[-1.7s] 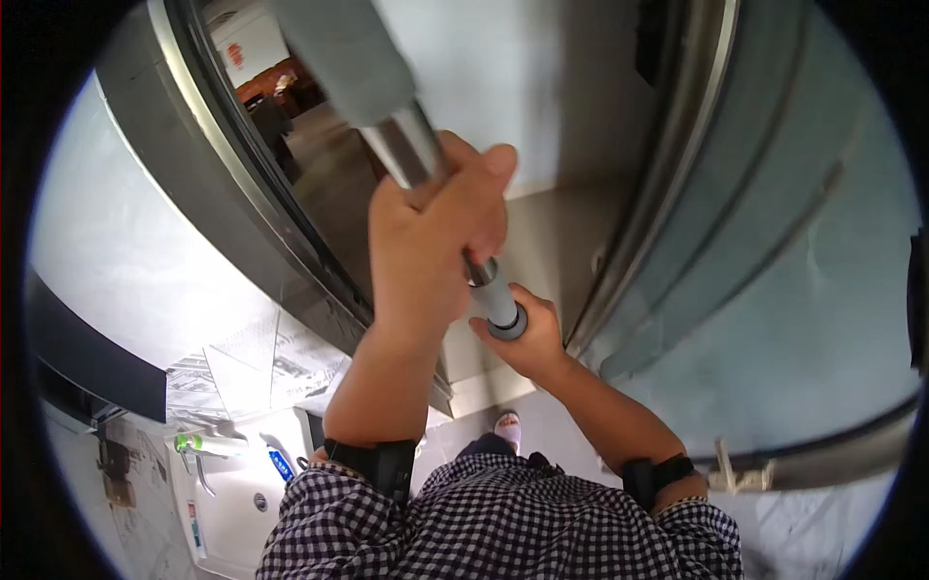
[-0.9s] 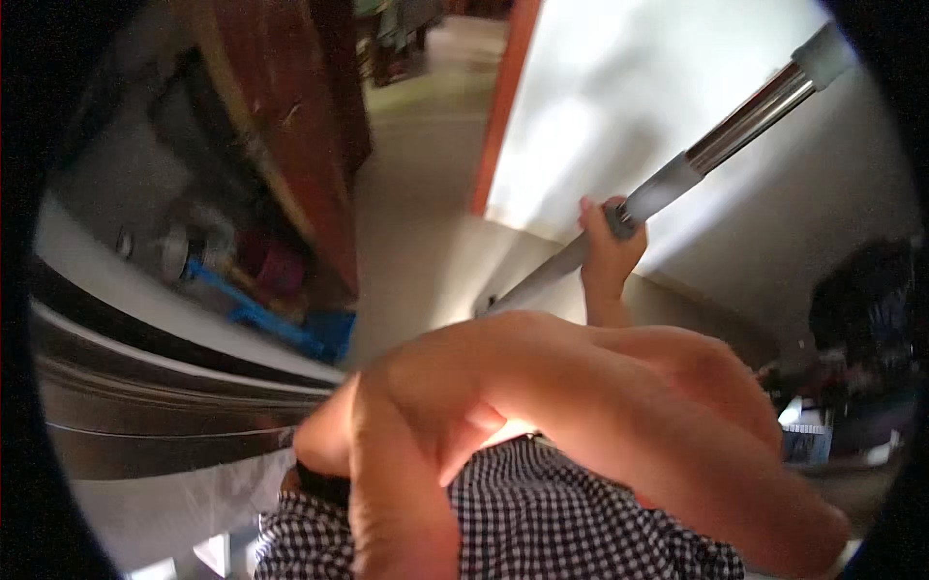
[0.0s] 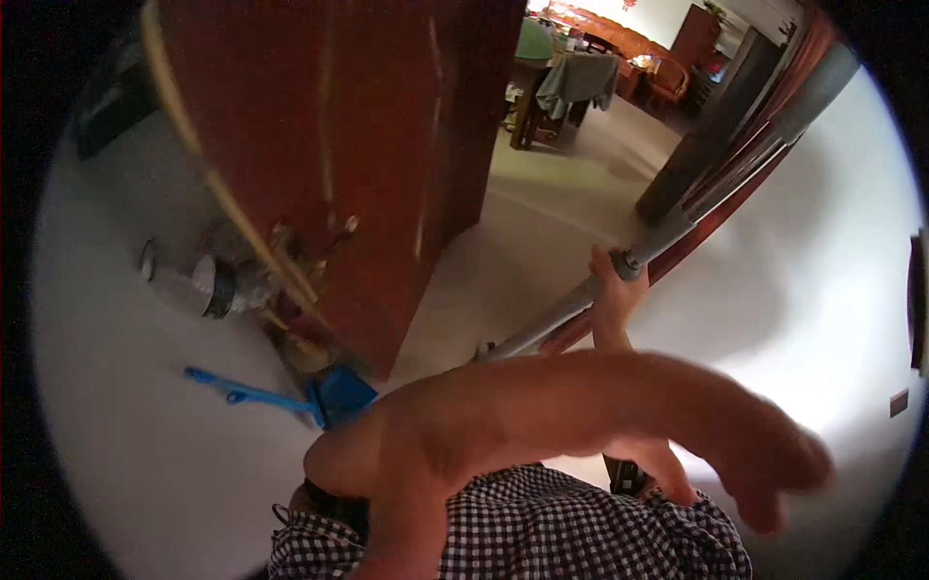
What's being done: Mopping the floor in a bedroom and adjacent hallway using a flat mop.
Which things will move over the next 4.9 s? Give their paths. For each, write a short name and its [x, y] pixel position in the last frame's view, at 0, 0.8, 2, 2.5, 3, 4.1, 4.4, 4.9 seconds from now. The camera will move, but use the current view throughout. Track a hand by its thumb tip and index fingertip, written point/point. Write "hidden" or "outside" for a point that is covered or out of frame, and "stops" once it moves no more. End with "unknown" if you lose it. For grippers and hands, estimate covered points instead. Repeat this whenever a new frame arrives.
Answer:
gray flat mop: [631, 261] [624, 134] [589, 44] [547, 38] [511, 15] [414, 12] [403, 18] [378, 11]
left hand: outside [503, 152]/[507, 164] [525, 154]/[518, 160] [523, 116]/[514, 120] [512, 163]/[505, 172] [446, 137]/[444, 145] [449, 114]/[448, 122] [387, 20]/[380, 18]
right hand: [597, 248]/[613, 254] [604, 126]/[615, 130] [585, 42]/[584, 43] [540, 39]/[541, 40] [508, 15]/[508, 17] [411, 13]/[411, 14] [400, 19]/[401, 20] [378, 13]/[378, 14]

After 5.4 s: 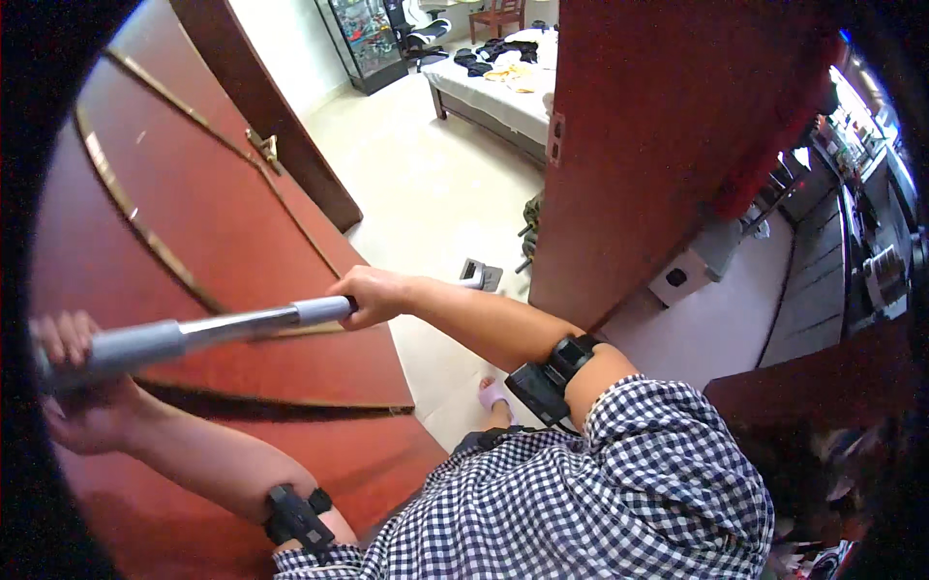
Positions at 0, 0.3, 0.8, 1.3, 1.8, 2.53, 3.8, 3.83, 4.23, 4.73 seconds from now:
gray flat mop: [337, 307] [389, 299] [405, 219] [335, 57] [340, 46] [383, 22] outside outside [514, 8] outside
right hand: [347, 318]/[343, 309] [392, 309]/[389, 288] [405, 254]/[400, 236] [344, 117]/[345, 113] [345, 85]/[343, 83] [396, 51]/[396, 49] [487, 22]/[489, 20] [490, 22]/[492, 20] [527, 30]/[530, 28] [545, 16]/[545, 13]

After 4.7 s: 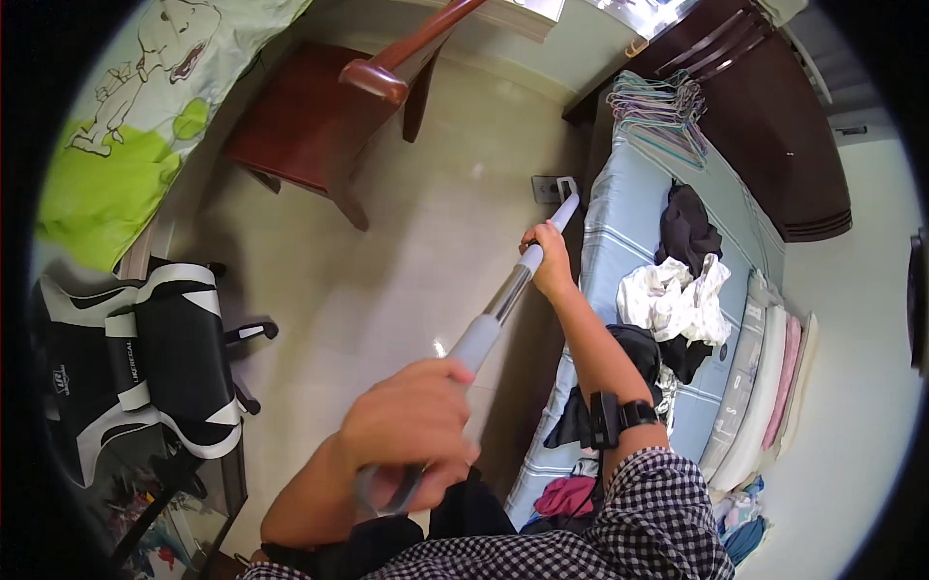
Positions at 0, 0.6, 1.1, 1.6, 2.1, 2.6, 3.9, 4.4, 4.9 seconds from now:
gray flat mop: [533, 257] [527, 216] [544, 197] [543, 205] [588, 202] [622, 121] [660, 108] [698, 164] [728, 190]
left hand: [459, 467]/[473, 459] [472, 387]/[482, 368] [537, 335]/[522, 314] [552, 480]/[562, 440] [621, 502]/[658, 452] [821, 192]/[791, 173] [832, 277]/[849, 245] [739, 246]/[744, 230] [738, 282]/[739, 268]
right hand: [526, 250]/[528, 244] [533, 219]/[527, 207] [536, 193]/[554, 186] [530, 233]/[528, 223] [549, 218]/[552, 210] [546, 156]/[557, 142] [584, 143]/[602, 123] [868, 346]/[867, 284] [833, 331]/[834, 333]

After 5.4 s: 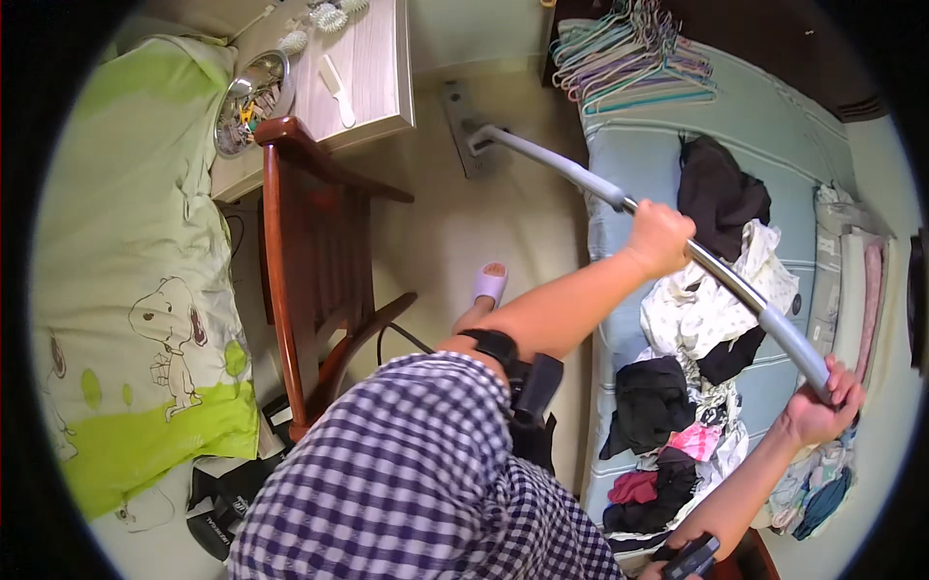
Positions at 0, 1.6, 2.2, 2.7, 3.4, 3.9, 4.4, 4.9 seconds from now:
gray flat mop: [637, 210] [432, 180] [516, 157] [561, 182] [640, 269] [478, 144] [603, 220] [649, 439]
left hand: [685, 245]/[678, 242] [413, 200]/[403, 174] [553, 206]/[546, 152] [572, 210]/[576, 192] [639, 293]/[644, 276] [480, 169]/[477, 158] [615, 230]/[607, 215] [646, 438]/[651, 419]
right hand: [856, 388]/[841, 404] [534, 200]/[546, 205] [764, 229]/[763, 218] [815, 380]/[823, 354] [808, 544]/[815, 526] [664, 293]/[668, 268] [860, 466]/[843, 459] outside

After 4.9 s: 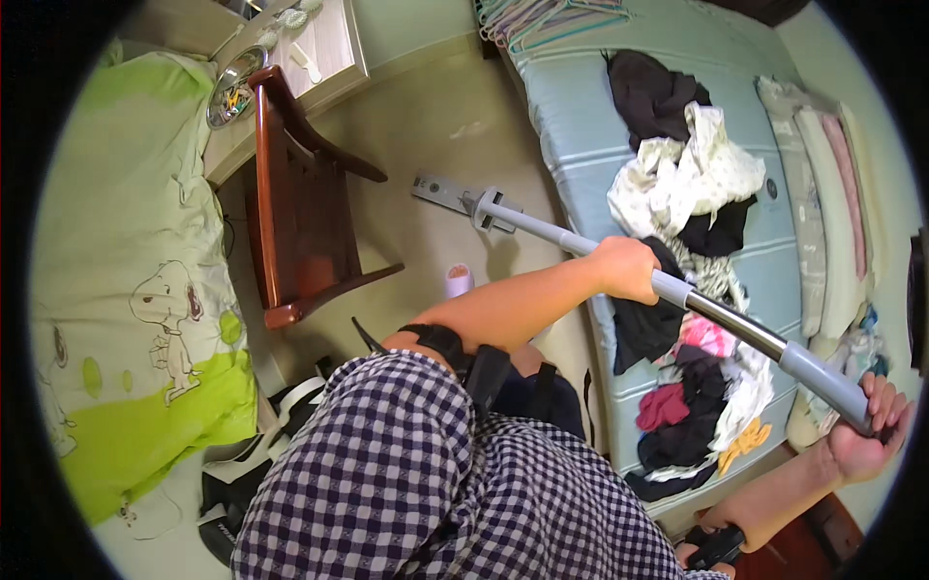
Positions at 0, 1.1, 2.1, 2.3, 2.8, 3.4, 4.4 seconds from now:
gray flat mop: [646, 277] [481, 257] [511, 240] [585, 260] [618, 423] [527, 365] outside
left hand: [648, 300]/[648, 283] [488, 245]/[478, 246] [536, 226]/[522, 233] [606, 247]/[590, 252] [633, 429]/[617, 423] [569, 306]/[568, 296] outside

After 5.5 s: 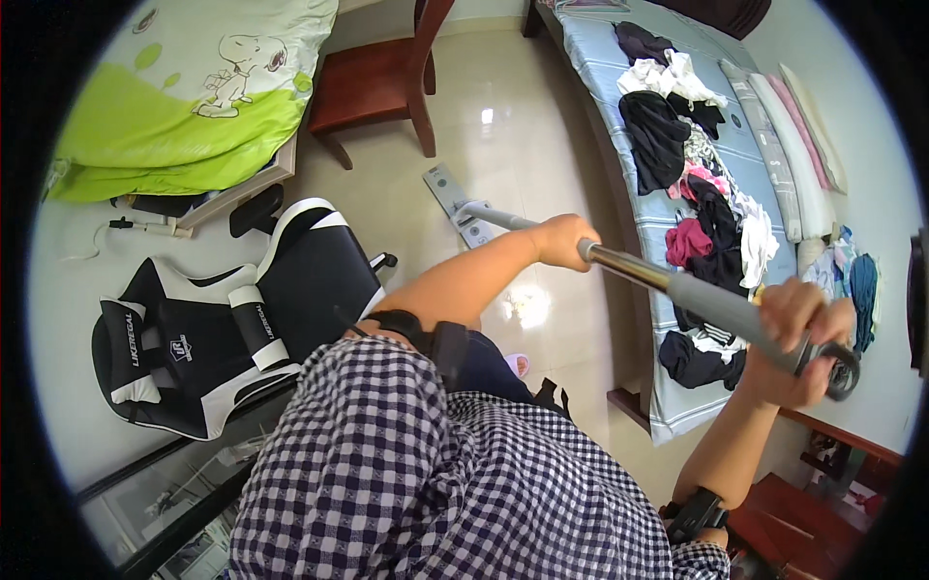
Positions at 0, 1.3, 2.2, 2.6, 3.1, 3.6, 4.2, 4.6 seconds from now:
gray flat mop: [584, 248] [439, 103] [446, 199] [419, 219] [357, 182] [360, 125] [365, 108] [383, 116]
left hand: [583, 267]/[585, 261] [469, 132]/[458, 132] [454, 225]/[450, 221] [411, 244]/[414, 241] [349, 207]/[351, 202] [372, 151]/[367, 148] [384, 135]/[379, 136] [401, 154]/[393, 154]
right hand: [817, 365]/[813, 345] [547, 61]/[563, 72] [562, 242]/[571, 244] [492, 307]/[507, 285] [386, 255]/[395, 232] [409, 132]/[417, 134] [439, 80]/[448, 76] [491, 70]/[488, 70]

